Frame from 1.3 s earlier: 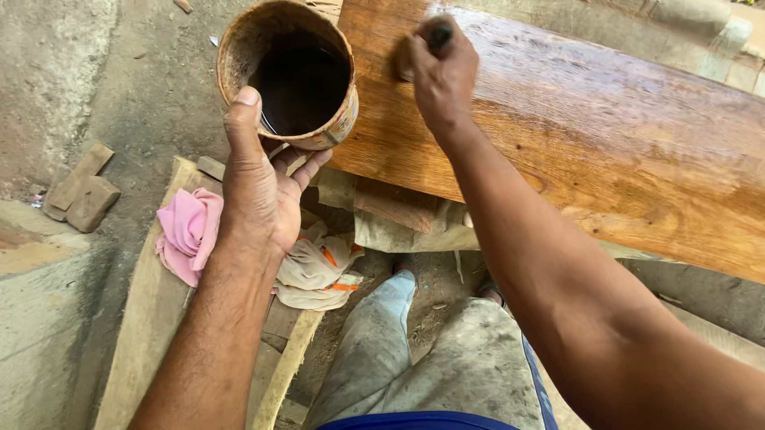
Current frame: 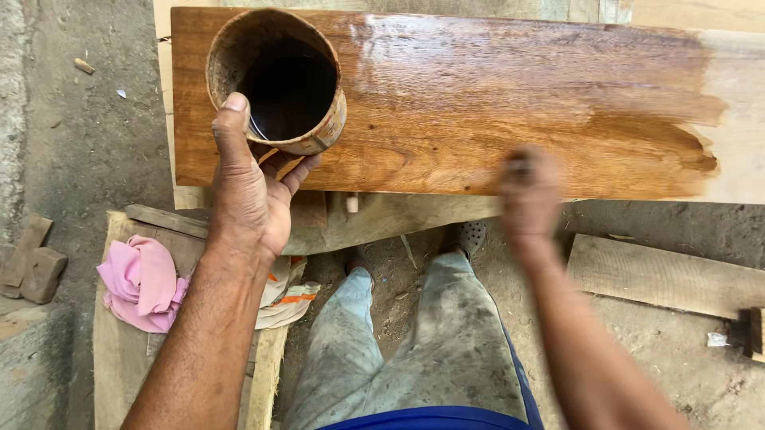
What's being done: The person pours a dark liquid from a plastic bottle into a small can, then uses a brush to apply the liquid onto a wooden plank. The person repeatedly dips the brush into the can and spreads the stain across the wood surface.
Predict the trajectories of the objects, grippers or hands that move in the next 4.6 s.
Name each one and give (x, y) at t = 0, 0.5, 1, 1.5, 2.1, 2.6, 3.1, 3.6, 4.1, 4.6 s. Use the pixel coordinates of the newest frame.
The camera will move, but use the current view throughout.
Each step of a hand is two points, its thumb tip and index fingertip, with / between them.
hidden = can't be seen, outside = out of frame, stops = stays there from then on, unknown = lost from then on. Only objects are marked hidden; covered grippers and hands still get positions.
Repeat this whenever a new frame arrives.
small round stain can: (276, 81) (356, 69) (397, 90) (434, 80) (411, 83) (388, 89) (333, 122) (319, 118) (413, 102) (484, 95)
black-handled paintbrush: (518, 171) (713, 94) (612, 72) (542, 129) (566, 166) outside (578, 56) (386, 33) outside (522, 97)
left hand: (236, 97)/(266, 101) (332, 84)/(341, 92) (380, 96)/(377, 104) (422, 90)/(411, 100) (391, 96)/(388, 105) (369, 106)/(369, 106) (317, 145)/(320, 143) (294, 145)/(309, 137) (385, 114)/(388, 113) (474, 103)/(449, 101)
right hand: (515, 170)/(512, 165) (726, 76)/(721, 75) (618, 63)/(627, 62) (562, 132)/(564, 129) (562, 169)/(561, 163) outside (587, 48)/(598, 45) (390, 34)/(394, 38) outside (514, 96)/(520, 93)

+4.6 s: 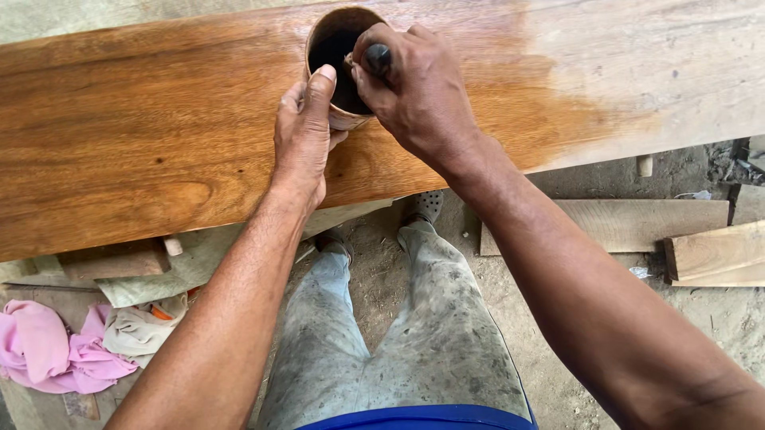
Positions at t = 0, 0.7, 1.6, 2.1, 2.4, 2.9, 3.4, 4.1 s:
small round stain can: (347, 67) (423, 38) (353, 24) (329, 8) (323, 8) (322, 4) (341, 5) (345, 12)
black-handled paintbrush: (366, 62) (589, 18) (496, 38) (743, 4) (559, 7) outside (530, 81) (619, 61)
left hand: (325, 76)/(322, 80) (392, 41)/(377, 43) (323, 31)/(319, 45) (292, 13)/(306, 30) (287, 18)/(302, 35) (287, 14)/(302, 28) (308, 13)/(324, 33) (316, 19)/(321, 36)
right hand: (357, 63)/(362, 58) (633, 19)/(629, 9) (494, 23)/(496, 27) (746, 4)/outside outside (721, 4)/(719, 9) (521, 72)/(521, 79) (620, 54)/(619, 55)

